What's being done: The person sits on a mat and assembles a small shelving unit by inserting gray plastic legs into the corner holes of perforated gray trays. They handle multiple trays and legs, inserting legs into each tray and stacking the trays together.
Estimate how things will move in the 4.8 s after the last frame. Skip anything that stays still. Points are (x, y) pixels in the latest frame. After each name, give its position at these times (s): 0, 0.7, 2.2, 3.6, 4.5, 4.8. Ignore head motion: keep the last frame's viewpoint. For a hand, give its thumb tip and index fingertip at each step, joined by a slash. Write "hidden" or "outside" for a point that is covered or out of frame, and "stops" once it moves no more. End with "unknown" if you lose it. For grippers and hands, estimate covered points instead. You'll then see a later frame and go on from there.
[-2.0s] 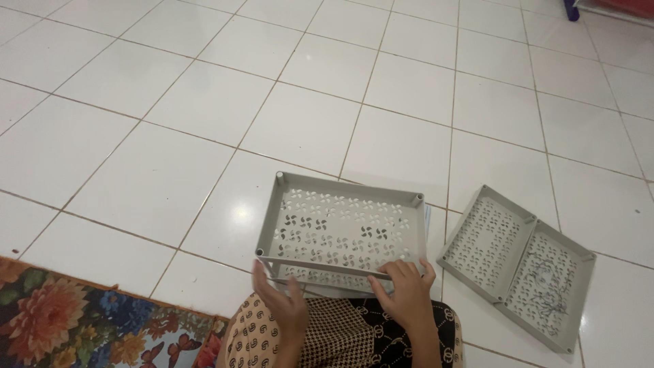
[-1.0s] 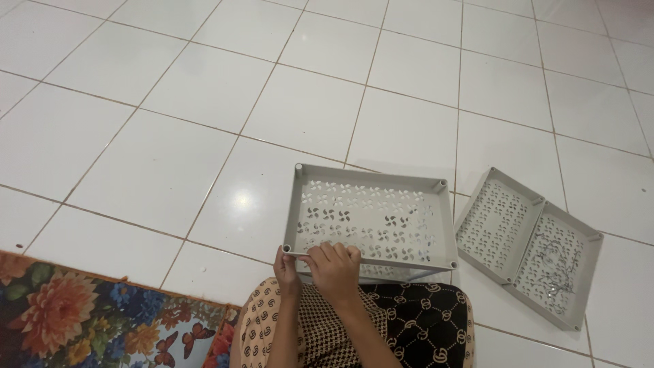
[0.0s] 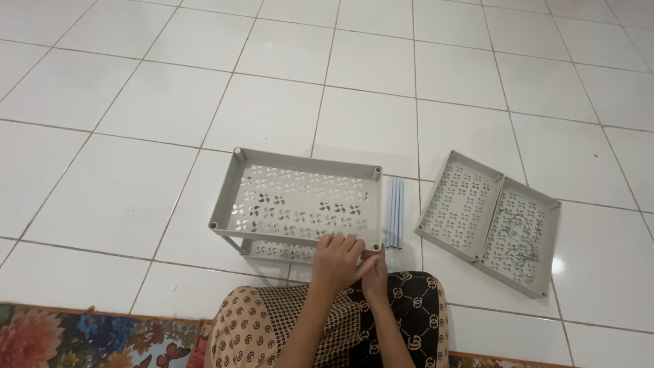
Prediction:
gray perforated tray: (299, 202) (296, 201) (299, 196) (301, 208) (311, 178) (295, 181)
gray perforated tray: (278, 251) (276, 249) hidden hidden (276, 250) (322, 220)
left hand: (376, 254)/(357, 250) (378, 249)/(360, 247) (359, 248)/(336, 245) (369, 249)/(355, 262) (340, 244)/(333, 229) (281, 252)/(284, 234)
right hand: (368, 251)/(367, 240) (349, 253)/(350, 255) (363, 241)/(362, 235) (343, 254)/(341, 250) (325, 263)/(330, 243) (338, 234)/(358, 204)

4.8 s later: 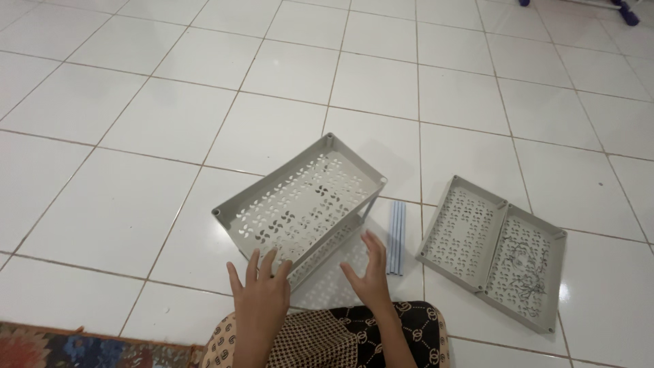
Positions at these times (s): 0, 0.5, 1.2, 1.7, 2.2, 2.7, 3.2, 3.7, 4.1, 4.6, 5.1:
gray perforated tray: (299, 208) (302, 206) (272, 231) (270, 239) (269, 248) (266, 246) (261, 240) (259, 242) (263, 239) (271, 235) (270, 224)
gray perforated tray: (325, 248) (324, 255) (258, 284) (259, 293) (266, 305) (263, 300) (257, 293) (254, 296) (261, 290) (260, 284) (268, 293)
left hand: (282, 282)/(286, 262) (282, 269)/(300, 245) (341, 280)/(335, 267) (359, 276)/(345, 287) (361, 283)/(349, 299) (357, 280)/(347, 294) (354, 284)/(342, 297) (351, 283)/(337, 300) (355, 273)/(345, 283) (354, 275)/(345, 292) (341, 285)/(330, 293)
right hand: (341, 263)/(363, 233) (331, 244)/(339, 216) (343, 277)/(365, 257) (346, 290)/(331, 288) (352, 281)/(339, 285) (344, 277)/(325, 278) (316, 295)/(319, 283) (314, 299)/(320, 299) (315, 294)/(323, 285) (313, 296)/(323, 277) (329, 306)/(336, 279)

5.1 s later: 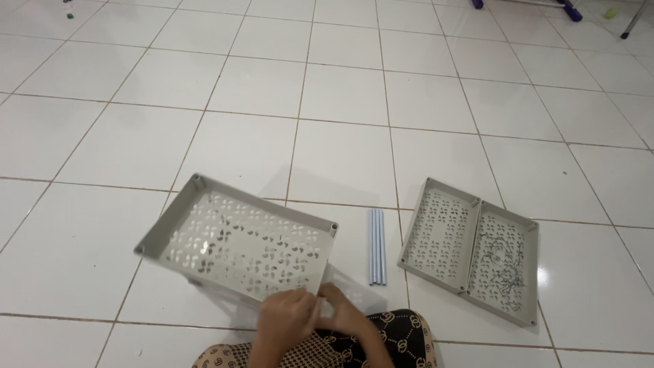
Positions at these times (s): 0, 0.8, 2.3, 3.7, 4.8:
gray perforated tray: (241, 243) (244, 245) (218, 239) (268, 267) (455, 240)
gray perforated tray: (243, 315) (257, 326) (289, 293) hidden (271, 274)
left hand: (317, 300)/(306, 309) (330, 276)/(307, 284) (279, 248)/(275, 277) (297, 349)/(262, 328) (413, 277)/(404, 256)
right hand: (310, 322)/(316, 292) (319, 289)/(309, 276) (295, 290)/(316, 299) (317, 317)/(336, 301) (490, 302)/(498, 291)

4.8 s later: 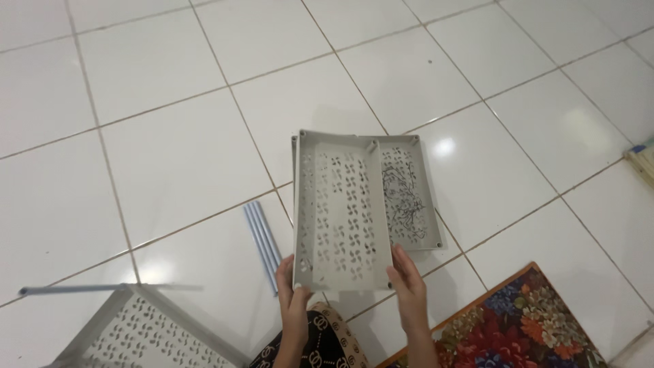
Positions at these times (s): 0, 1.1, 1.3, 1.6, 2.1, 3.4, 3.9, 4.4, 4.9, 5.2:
gray perforated tray: (341, 213) (337, 190) stops
gray perforated tray: (153, 342) (153, 342) (153, 342) (153, 342) (153, 342) (146, 316) (135, 329) (110, 338) stops
blue-gray plastic leg: hidden hidden hidden hidden hidden outside (214, 365) (253, 266) (235, 257) (236, 254)
left hand: (304, 286)/(291, 257) (299, 238)/(275, 222) (301, 244)/(271, 224) (267, 340)/(232, 314) outside outside/(192, 366) outside (254, 318)/(244, 302) (247, 289)/(243, 283) (248, 282)/(243, 279)
right hand: (392, 267)/(398, 247) (356, 245)/(370, 228) (347, 250)/(353, 233) (300, 292)/(292, 281) outside outside (184, 367)/outside (248, 288)/(250, 267) (253, 269)/(264, 247) (251, 269)/(267, 249)

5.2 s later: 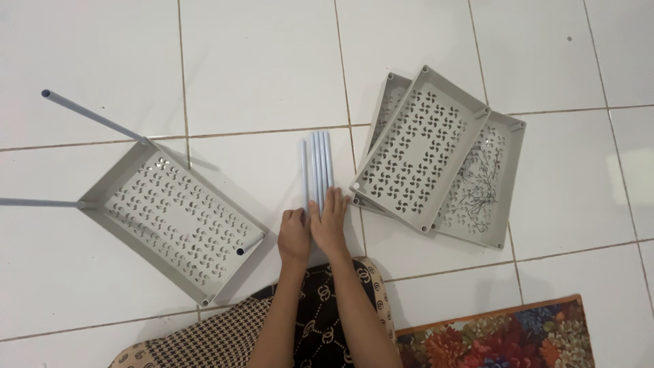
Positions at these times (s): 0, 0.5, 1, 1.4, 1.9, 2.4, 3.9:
gray perforated tray: (176, 222) (176, 222) (176, 222) (183, 232) (180, 224) (195, 217) (185, 216)
blue-gray plastic leg: (251, 243) (251, 243) (251, 243) (251, 283) (200, 331) (217, 315) (295, 187)
left hand: (308, 214)/(302, 209) (309, 208)/(304, 199) (281, 263)/(282, 252) (250, 277)/(248, 259) (233, 286)/(233, 278) (234, 280)/(236, 284) (301, 199)/(295, 190)
right hand: (313, 202)/(331, 188) (315, 201)/(335, 188) (318, 217)/(322, 197) (253, 257)/(262, 233) (219, 295)/(228, 280) (226, 284)/(229, 287) (303, 212)/(308, 201)

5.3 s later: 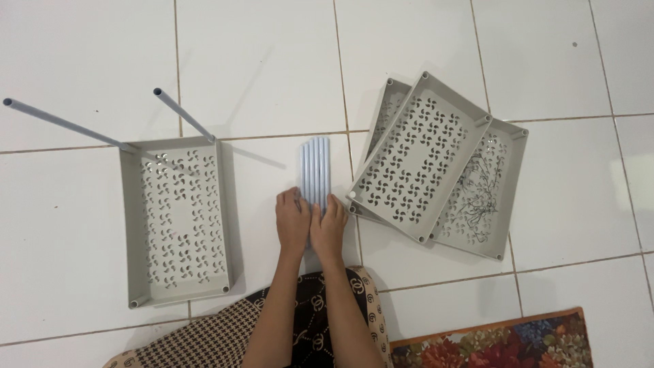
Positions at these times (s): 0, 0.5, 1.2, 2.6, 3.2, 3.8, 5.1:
gray perforated tray: (178, 221) (178, 221) (186, 240) (154, 255) (154, 255) (154, 255) (158, 245)
blue-gray plastic leg: (185, 116) (185, 116) (275, 246) (296, 248) (283, 191) (289, 184) (297, 210)
blue-gray plastic leg: (66, 125) (66, 125) (66, 125) (66, 125) (66, 125) (66, 125) (228, 299)
left hand: (301, 200)/(294, 188) (237, 241)/(212, 221) (188, 280)/(188, 266) (286, 259)/(278, 238) (286, 205)/(282, 203) (291, 198)/(288, 198) (236, 277)/(235, 269)
right hand: (316, 206)/(330, 196) (310, 214)/(323, 195) (269, 249)/(283, 223) (303, 232)/(306, 216) (311, 211)/(321, 197) (311, 210)/(331, 196) (226, 284)/(241, 268)

